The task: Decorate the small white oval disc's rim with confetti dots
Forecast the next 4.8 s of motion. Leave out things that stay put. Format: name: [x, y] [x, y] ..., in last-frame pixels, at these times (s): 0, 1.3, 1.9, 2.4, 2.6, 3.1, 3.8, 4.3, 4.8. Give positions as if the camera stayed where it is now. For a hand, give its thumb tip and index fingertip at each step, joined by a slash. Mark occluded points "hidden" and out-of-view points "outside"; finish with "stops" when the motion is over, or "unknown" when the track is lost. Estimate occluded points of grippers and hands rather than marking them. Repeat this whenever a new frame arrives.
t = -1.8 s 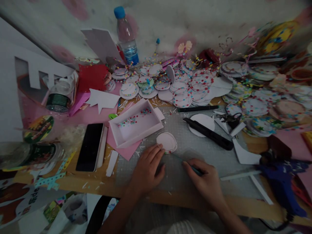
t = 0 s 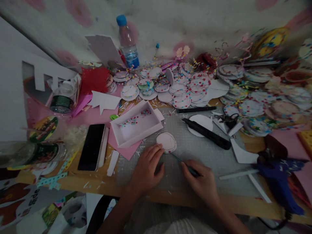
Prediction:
teal tweezers: [186, 166] [146, 126] [151, 133] [163, 130] [186, 151] [210, 177] [210, 178] [202, 178] [179, 189]
left hand: [161, 164]/[166, 150] [133, 148]/[138, 145] [133, 147]/[137, 145] [134, 141]/[134, 140] [135, 148]/[130, 136] [169, 172]/[175, 173] [174, 171]/[178, 174] [167, 169]/[171, 171] [169, 169]/[171, 187]
right hand: [182, 163]/[181, 170] [145, 128]/[146, 125] [149, 133]/[151, 134] [156, 131]/[158, 133] [176, 150]/[176, 151] [202, 175]/[201, 178] [204, 176]/[202, 178] [193, 176]/[193, 180] [179, 189]/[171, 179]

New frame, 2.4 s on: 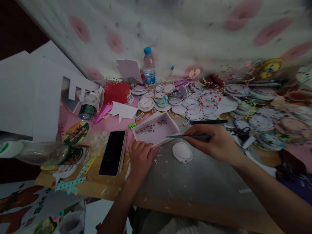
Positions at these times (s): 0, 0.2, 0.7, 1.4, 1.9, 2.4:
teal tweezers: [189, 136] [215, 155] [239, 182] [237, 184] [230, 184] [207, 194]
left hand: [154, 147]/[154, 146] [162, 153]/[158, 141] [199, 175]/[204, 176] [202, 175]/[206, 179] [194, 173]/[198, 176] [195, 174]/[198, 192]
right hand: [184, 137]/[184, 140] [206, 153]/[204, 156] [232, 179]/[229, 184] [232, 181]/[229, 185] [222, 181]/[221, 186] [206, 196]/[198, 184]

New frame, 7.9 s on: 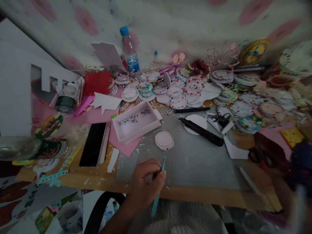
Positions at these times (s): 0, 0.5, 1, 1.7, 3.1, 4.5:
teal tweezers: [158, 187] [163, 185] [180, 182] [193, 157] [189, 155] [193, 156]
left hand: [164, 170]/[157, 187] [166, 166]/[165, 183] [175, 163]/[172, 177] [169, 174]/[174, 156] [174, 174]/[175, 152] [142, 159]/[142, 150]

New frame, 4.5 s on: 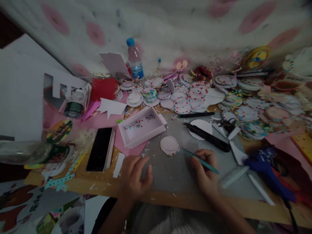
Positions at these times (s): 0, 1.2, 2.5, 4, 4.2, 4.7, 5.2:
teal tweezers: [201, 161] [153, 128] [210, 174] [224, 166] [227, 166] [232, 171] [184, 181]
white rectangular confetti tray: [141, 127] [142, 131] [136, 121] stops
red confetti dot: hidden hidden [175, 164] [189, 158] [192, 156] [194, 153] [174, 159]
left hand: [149, 164]/[149, 154] [132, 151]/[137, 149] [172, 165]/[176, 166] [152, 157]/[150, 150] [143, 148]/[140, 139] [171, 152]/[174, 150] [185, 170]/[192, 186]
right hand: [194, 156]/[198, 157] [149, 127]/[148, 130] [200, 172]/[204, 175] [218, 165]/[223, 165] [221, 165]/[227, 165] [222, 169]/[227, 170] [192, 192]/[186, 195]

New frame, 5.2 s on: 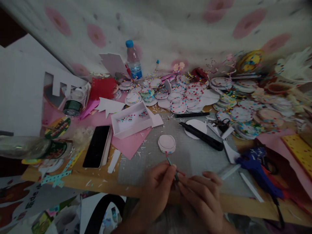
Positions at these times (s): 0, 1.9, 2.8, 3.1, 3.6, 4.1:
teal tweezers: [175, 177] [160, 174] stops
blue hot glue gun: [256, 166] hidden hidden [196, 165] stops
left hand: [176, 166]/[182, 181] [164, 162]/[160, 174] stops

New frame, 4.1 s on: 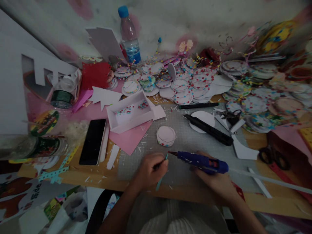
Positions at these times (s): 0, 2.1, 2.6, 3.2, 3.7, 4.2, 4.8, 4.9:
teal tweezers: [162, 172] [171, 182] [185, 176] [189, 162] [185, 164] stops
blue hot glue gun: [202, 162] [266, 166] stops
red confetti dot: [168, 152] [167, 154] [173, 150] [172, 143] stops
left hand: [167, 161]/[161, 173] [169, 159]/[175, 175] [177, 157]/[177, 176] [163, 157]/[164, 140] stops
right hand: [194, 165]/[197, 168] [229, 178]/[242, 174] [182, 169]/[186, 181] [181, 152]/[186, 155] [179, 154]/[184, 159] [181, 154]/[185, 158] [179, 155]/[183, 160] [179, 155]/[183, 160]

